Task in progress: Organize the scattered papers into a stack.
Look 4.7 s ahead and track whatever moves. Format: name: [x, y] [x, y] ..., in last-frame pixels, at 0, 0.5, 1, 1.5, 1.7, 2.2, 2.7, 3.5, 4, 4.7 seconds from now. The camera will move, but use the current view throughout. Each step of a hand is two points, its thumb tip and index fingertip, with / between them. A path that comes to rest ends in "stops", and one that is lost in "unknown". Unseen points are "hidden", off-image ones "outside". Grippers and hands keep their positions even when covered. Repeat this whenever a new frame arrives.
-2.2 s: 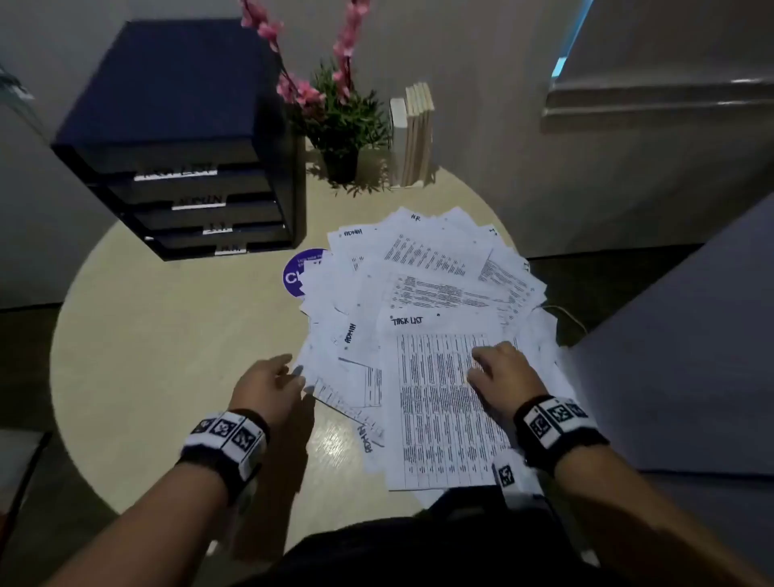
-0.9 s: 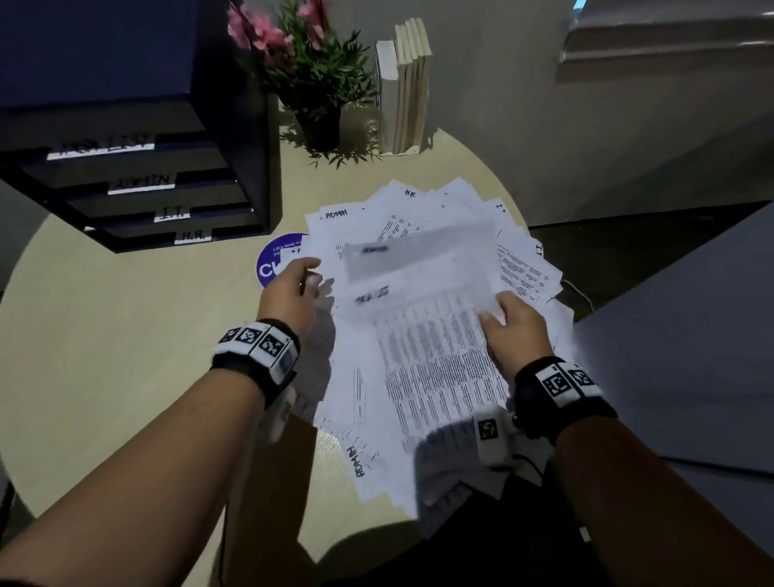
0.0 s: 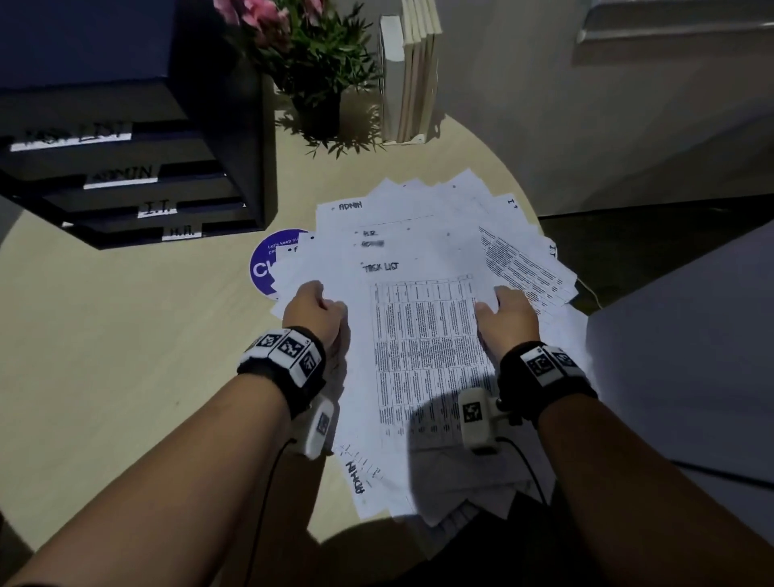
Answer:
printed sheet headed TASK LIST: [426, 351] [421, 356] [416, 357] [414, 361] [408, 361] [418, 362] [330, 385] [149, 359] [153, 342] [139, 344]
printed sheet headed ADMIN: [417, 252] [409, 252] [412, 238] [412, 239] [406, 249] [345, 343] [227, 385] outside [52, 405] [102, 362]
printed sheet headed H.R.: [414, 232] [401, 235] [405, 225] [399, 230] [394, 250] hidden hidden hidden hidden outside
bunch of printed sheets headed ADMIN: [342, 260] [329, 297] [316, 352] [305, 370] [313, 371] [317, 366] [237, 533] outside outside outside
left hand: [335, 301]/[325, 289] [333, 309]/[316, 327] [322, 354]/[296, 320] [302, 343]/[292, 310] [312, 352]/[296, 312] [317, 363]/[301, 327] [165, 401]/[152, 385] outside outside outside
right hand: [482, 302]/[490, 292] [473, 297]/[482, 290] [469, 314]/[463, 297] [471, 319]/[475, 304] [465, 315]/[490, 322] [481, 318]/[477, 313] [405, 333]/[398, 295] [219, 381]/[212, 344] [167, 366]/[189, 332] [163, 366]/[142, 330]

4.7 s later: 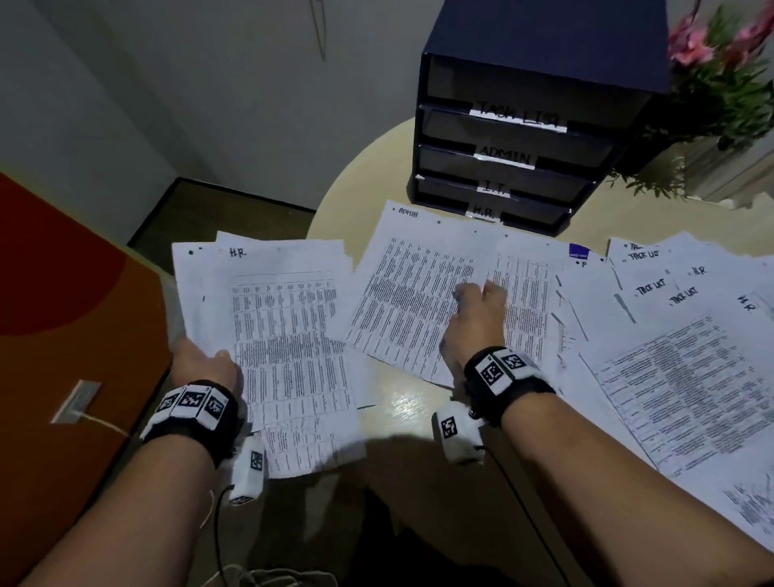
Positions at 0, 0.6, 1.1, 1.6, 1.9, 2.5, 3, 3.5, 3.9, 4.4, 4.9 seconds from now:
printed sheet headed ADMIN: [417, 297] [385, 277] [400, 232] [400, 232] [400, 232] [400, 232] [400, 232] [400, 232] [400, 232] [400, 232] hidden
printed sheet headed H.R.: [288, 333] [278, 320] [455, 363] [502, 451] [464, 426] [494, 468] [476, 491] stops
bunch of printed sheets headed ADMIN: [308, 445] [300, 445] [363, 330] [383, 350] [345, 336] [342, 291] [397, 286] [457, 325] [452, 366] [428, 321] [372, 285]
printed sheet headed TASK LIST: hidden hidden [357, 293] [331, 302] [289, 283] [252, 254] [298, 225] [370, 252] [371, 294] [301, 352] [222, 358]
left hand: [217, 353]/[195, 349] [211, 345]/[185, 332] [366, 359]/[356, 339] [342, 359]/[320, 344] [300, 345]/[280, 335] [290, 318]/[263, 306] [330, 302]/[309, 280] [371, 332]/[369, 313] [379, 326]/[356, 318] [232, 349]/[236, 360] [167, 379]/[174, 398]
right hand: [461, 320]/[455, 283] [411, 328]/[399, 298] [499, 366]/[515, 347] [565, 433]/[577, 389] [494, 477]/[480, 434] [472, 441]/[479, 393] [470, 380]/[480, 369] [539, 353]/[535, 348] [525, 378]/[531, 360] [504, 336]/[508, 314] [430, 310]/[421, 281]

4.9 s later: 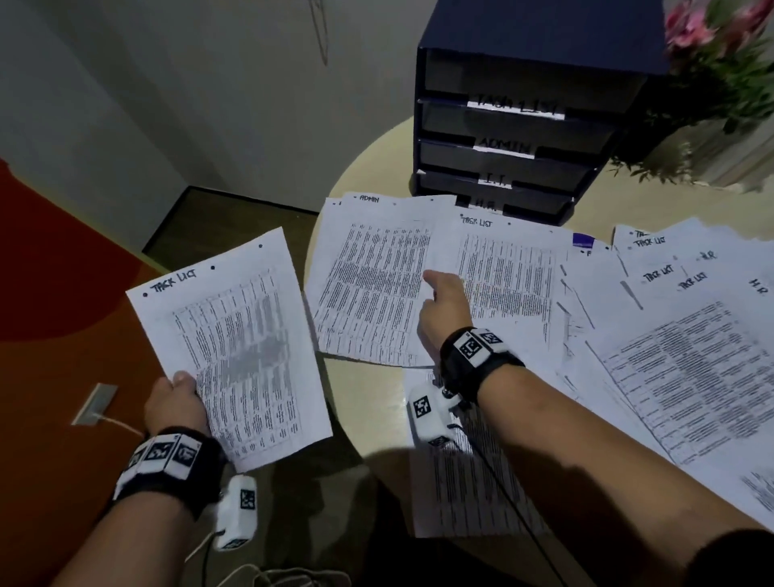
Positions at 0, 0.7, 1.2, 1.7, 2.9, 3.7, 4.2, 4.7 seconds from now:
printed sheet headed H.R.: [472, 466] [472, 466] [472, 466] [472, 466] [477, 496] [471, 488] [529, 506] [529, 506]
bunch of printed sheets headed ADMIN: [377, 281] [351, 272] [351, 272] [359, 269] [371, 271] [376, 271] stops
printed sheet headed TASK LIST: [232, 353] [458, 305] [500, 291] [488, 295] [497, 290] stops
printed sheet headed H.R.: [692, 378] [692, 378] [692, 378] [692, 378] [692, 378] [692, 378] [692, 378] [710, 385]
loose pile of printed papers: [750, 466] [750, 466] [750, 466] [750, 466] [750, 466] [750, 466] [750, 466] outside
left hand: [180, 374]/[187, 392] [395, 330]/[375, 277] [446, 308]/[439, 278] [373, 306]/[355, 276] [408, 320]/[392, 284] [424, 327]/[401, 288] [566, 384]/[555, 316] [631, 446]/[643, 374]
right hand: [434, 302]/[424, 273] [528, 330]/[539, 291] [540, 382]/[528, 349] [505, 359]/[486, 321] [508, 501]/[482, 452] [494, 484]/[480, 430] [695, 454]/[718, 405] [763, 490]/[764, 426]

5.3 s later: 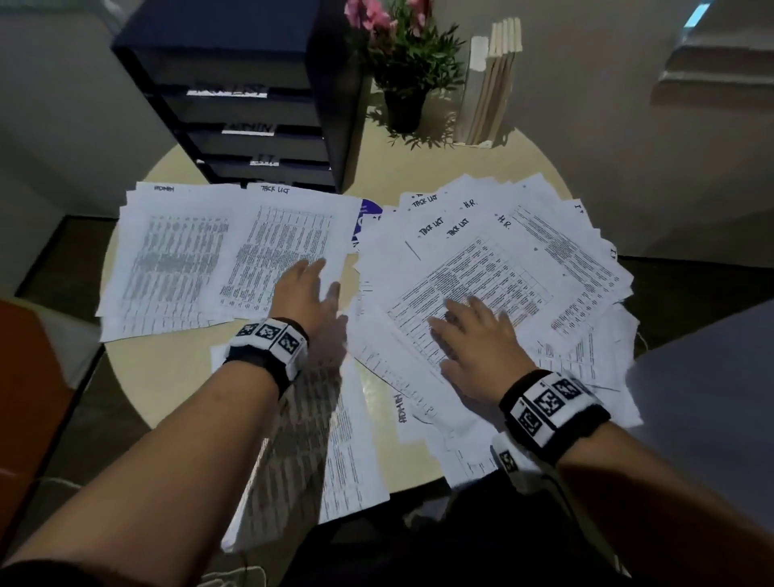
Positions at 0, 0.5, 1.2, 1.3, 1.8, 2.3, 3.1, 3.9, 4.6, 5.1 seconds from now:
printed sheet headed H.R.: [308, 436] [308, 436] [308, 436] [308, 436] [308, 436] [308, 436] [287, 427] [245, 386] [274, 337] [274, 337]
bunch of printed sheets headed ADMIN: [172, 258] [175, 256] [199, 265] [200, 267] [201, 272] [190, 265] [178, 264] stops
left hand: [332, 292]/[318, 258] [176, 313]/[167, 292] [163, 301]/[125, 293] [165, 303]/[139, 294] [156, 309]/[140, 297] [136, 289]/[111, 254] [236, 352]/[228, 331] [231, 321]/[226, 305] [308, 288]/[305, 270] [434, 288]/[415, 262]
right hand: [441, 359]/[431, 315] [293, 315]/[292, 285] [296, 316]/[288, 291] [296, 316]/[288, 291] [295, 313]/[287, 288] [291, 310]/[282, 284] [310, 349]/[312, 340] [330, 321]/[330, 289] [404, 318]/[398, 306] [523, 344]/[527, 326]

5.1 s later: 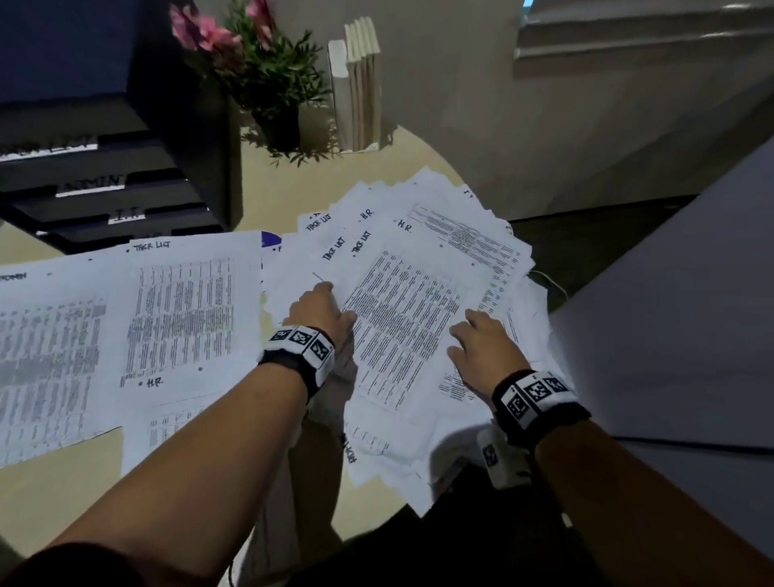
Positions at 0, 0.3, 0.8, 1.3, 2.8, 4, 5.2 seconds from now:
printed sheet headed H.R.: [399, 321] [392, 329] [392, 324] [439, 359] [413, 355] [427, 360] [434, 360]
printed sheet headed TASK LIST: [359, 247] [359, 247] [359, 247] [340, 290] [370, 268] [314, 338] [338, 322]
left hand: [353, 312]/[327, 288] [327, 339]/[317, 330] [321, 336]/[326, 332] [340, 302]/[331, 301] [345, 285]/[353, 282] [301, 295]/[280, 287] [304, 307]/[310, 298]
right hand: [452, 344]/[452, 324] [457, 316]/[474, 296] [434, 306]/[469, 265] [466, 301]/[472, 306] [446, 293]/[445, 254] [480, 309]/[478, 308] [480, 315]/[471, 305]

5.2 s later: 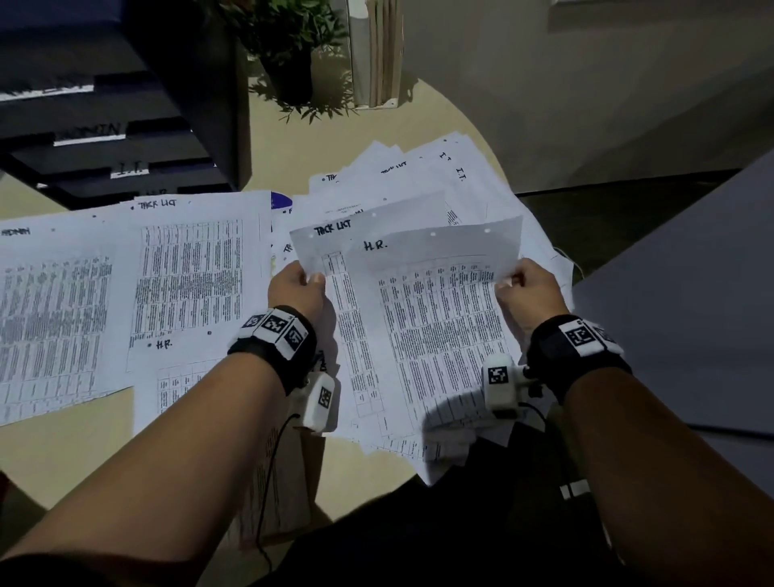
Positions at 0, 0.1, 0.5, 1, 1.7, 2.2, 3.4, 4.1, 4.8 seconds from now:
printed sheet headed H.R.: [447, 333] [437, 356] [460, 363] [455, 339] [437, 326] [438, 297] [453, 343] [445, 344] [407, 360]
printed sheet headed TASK LIST: [351, 290] [398, 241] [424, 257] [444, 230] [422, 216] hidden [427, 228] [429, 219] [300, 288]
printed sheet headed TASK LIST: hidden hidden [418, 228] [418, 228] [323, 310] [279, 249] [414, 212] [423, 205] [294, 212]
left hand: [316, 273]/[322, 264] [324, 279]/[337, 261] [352, 302]/[346, 283] [325, 279]/[313, 282] [293, 276]/[278, 240] [231, 257]/[235, 192] [345, 255]/[341, 253] [358, 283]/[356, 277] [240, 321]/[251, 320]
right hand: [500, 288]/[492, 277] [483, 286]/[477, 267] [497, 293]/[496, 294] [507, 286]/[502, 271] [490, 280]/[481, 274] [506, 242]/[489, 237] [506, 270]/[512, 283] [505, 283]/[502, 288] [442, 289]/[435, 288]

